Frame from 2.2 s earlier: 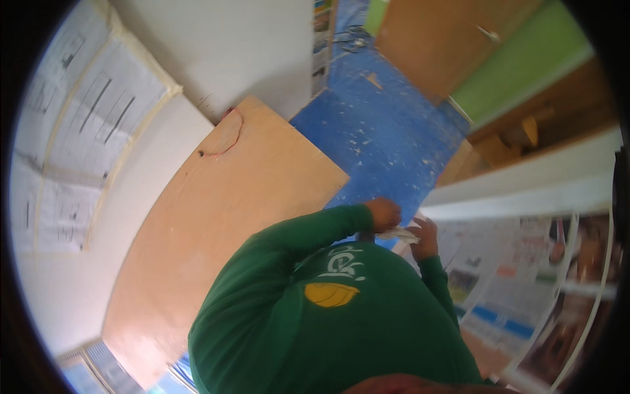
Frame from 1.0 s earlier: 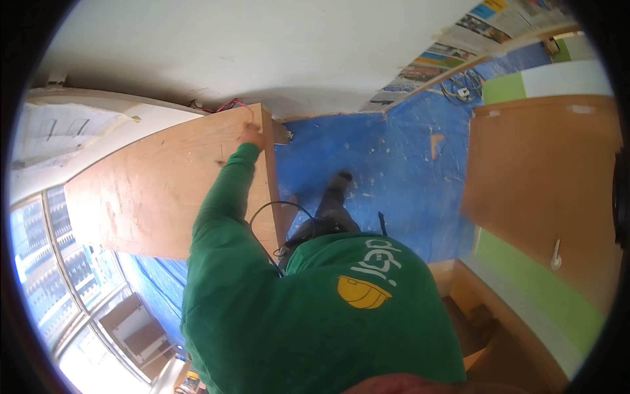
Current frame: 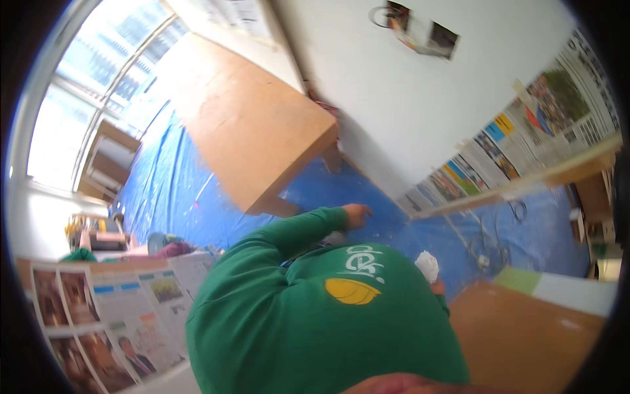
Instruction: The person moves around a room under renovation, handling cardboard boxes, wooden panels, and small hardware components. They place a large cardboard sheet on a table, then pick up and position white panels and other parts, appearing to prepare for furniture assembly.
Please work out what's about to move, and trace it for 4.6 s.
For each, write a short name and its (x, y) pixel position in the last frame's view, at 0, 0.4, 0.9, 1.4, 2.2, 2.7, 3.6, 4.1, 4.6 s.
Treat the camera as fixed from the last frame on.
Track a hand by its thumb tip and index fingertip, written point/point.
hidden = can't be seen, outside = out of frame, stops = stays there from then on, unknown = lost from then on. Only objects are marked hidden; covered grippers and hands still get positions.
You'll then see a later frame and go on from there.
crumpled white cloth: (426, 266) (388, 218) (306, 96) (323, 105) (342, 129) (342, 129) hidden hidden hidden
left hand: (360, 223)/(362, 218) (379, 215)/(382, 205) (316, 126)/(312, 125) (324, 132)/(317, 119) (422, 266)/(421, 272) unknown
right hand: (423, 281)/(427, 278) (402, 230)/(407, 218) (392, 341)/(398, 335) (296, 349)/(299, 347) (371, 383)/(364, 377) (449, 365)/(442, 366) (481, 309)/(475, 316) (528, 263)/(524, 266) (556, 255)/(553, 259)

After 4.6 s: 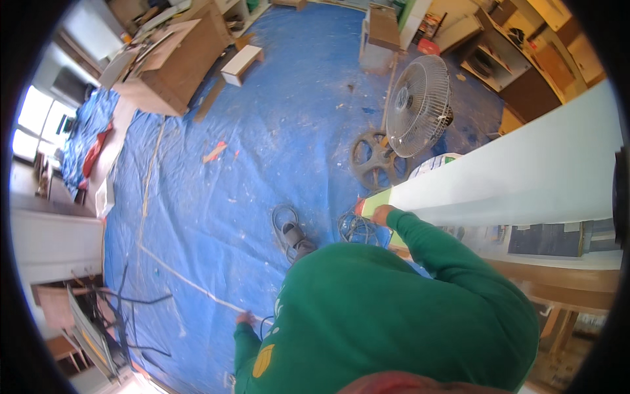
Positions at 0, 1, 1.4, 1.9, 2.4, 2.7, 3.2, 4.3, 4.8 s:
pedestal fan with wire cage: (418, 106) (417, 112) (394, 99) (377, 97) (358, 97) (342, 103) (330, 115) (333, 102) (333, 97)
left hand: (251, 312)/(252, 313) (194, 206)/(197, 215) (194, 161)/(197, 170) (199, 178)/(199, 185) (197, 176)/(199, 184) (185, 188)/(187, 196) (176, 180)/(178, 187) (194, 123)/(193, 122) (218, 57)/(221, 61)
right hand: (368, 221)/(373, 219) (450, 83)/(453, 98) (421, 72)/(425, 81) (400, 73)/(407, 79) (375, 73)/(386, 79) (358, 78)/(365, 84) (343, 85)/(352, 88) (316, 63)/(324, 69) (267, 67)/(271, 75)

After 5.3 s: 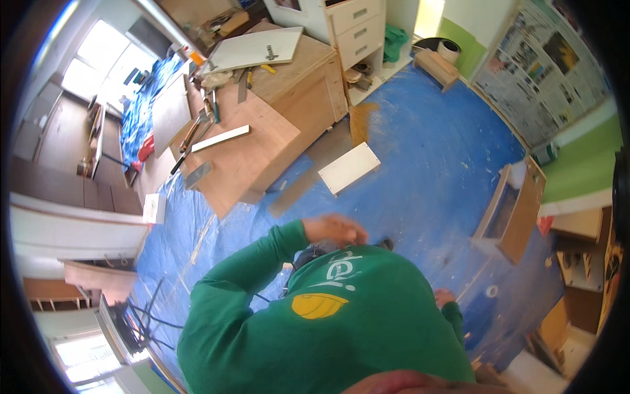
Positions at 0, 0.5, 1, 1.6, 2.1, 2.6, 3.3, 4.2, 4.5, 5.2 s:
straw broom with wooden handle: (358, 118) (358, 118) (358, 118) (350, 112) (355, 119) (361, 110) (314, 225) (316, 354) (317, 381) outside
left hand: (354, 227)/(362, 234) (357, 150)/(359, 154) (338, 118)/(340, 112) (348, 146)/(342, 152) (402, 184)/(401, 195) (398, 240)/(397, 244) (327, 270)/(332, 268) (287, 385)/(289, 380) outside outside
right hand: (433, 291)/(433, 293) (449, 261)/(449, 261) (428, 161)/(430, 168) (345, 59)/(338, 50) (338, 63)/(336, 57) (347, 62)/(346, 55) (302, 257)/(288, 262) (235, 382)/(234, 381) (228, 335)/(223, 328) outside

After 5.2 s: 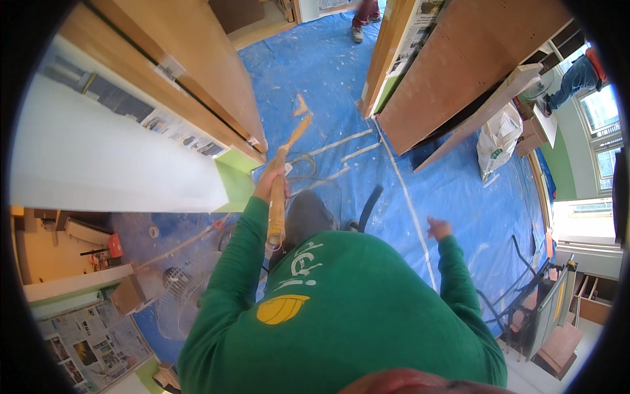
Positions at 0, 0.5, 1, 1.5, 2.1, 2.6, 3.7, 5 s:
straw broom with wooden handle: (286, 147) (304, 76) (333, 9) outside outside outside outside (466, 3)
left hand: (282, 167)/(283, 177) (310, 79)/(310, 87) (292, 46)/(295, 49) (246, 68)/(246, 72) (311, 3)/(312, 7) outside/(333, 2) outside outside
right hand: (426, 229)/(427, 222) (337, 73)/(332, 91) (326, 20)/(326, 24) outside outside outside outside outside

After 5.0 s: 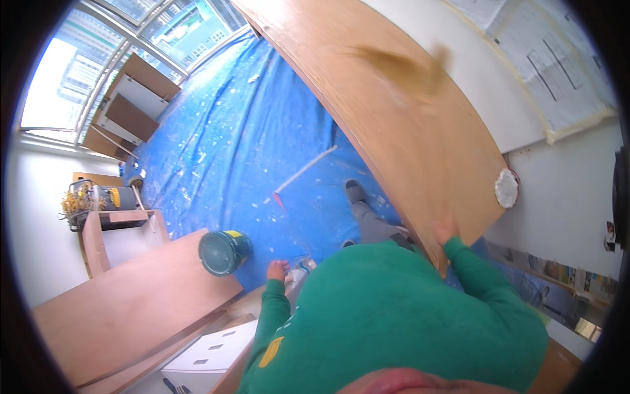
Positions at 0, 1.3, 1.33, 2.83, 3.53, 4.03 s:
straw broom with wooden handle: (421, 94) (441, 155) (439, 151) (201, 36) (256, 38) (210, 31)
left hand: (280, 261)/(284, 262) (195, 124)/(196, 127) (195, 115)/(196, 118) (191, 79)/(192, 82) (179, 99)/(181, 99) (176, 87)/(178, 90)
right hand: (434, 222)/(441, 212) (381, 153)/(386, 162) (379, 145)/(386, 153) (211, 55)/(217, 48) (216, 86)/(222, 86) (212, 64)/(217, 62)

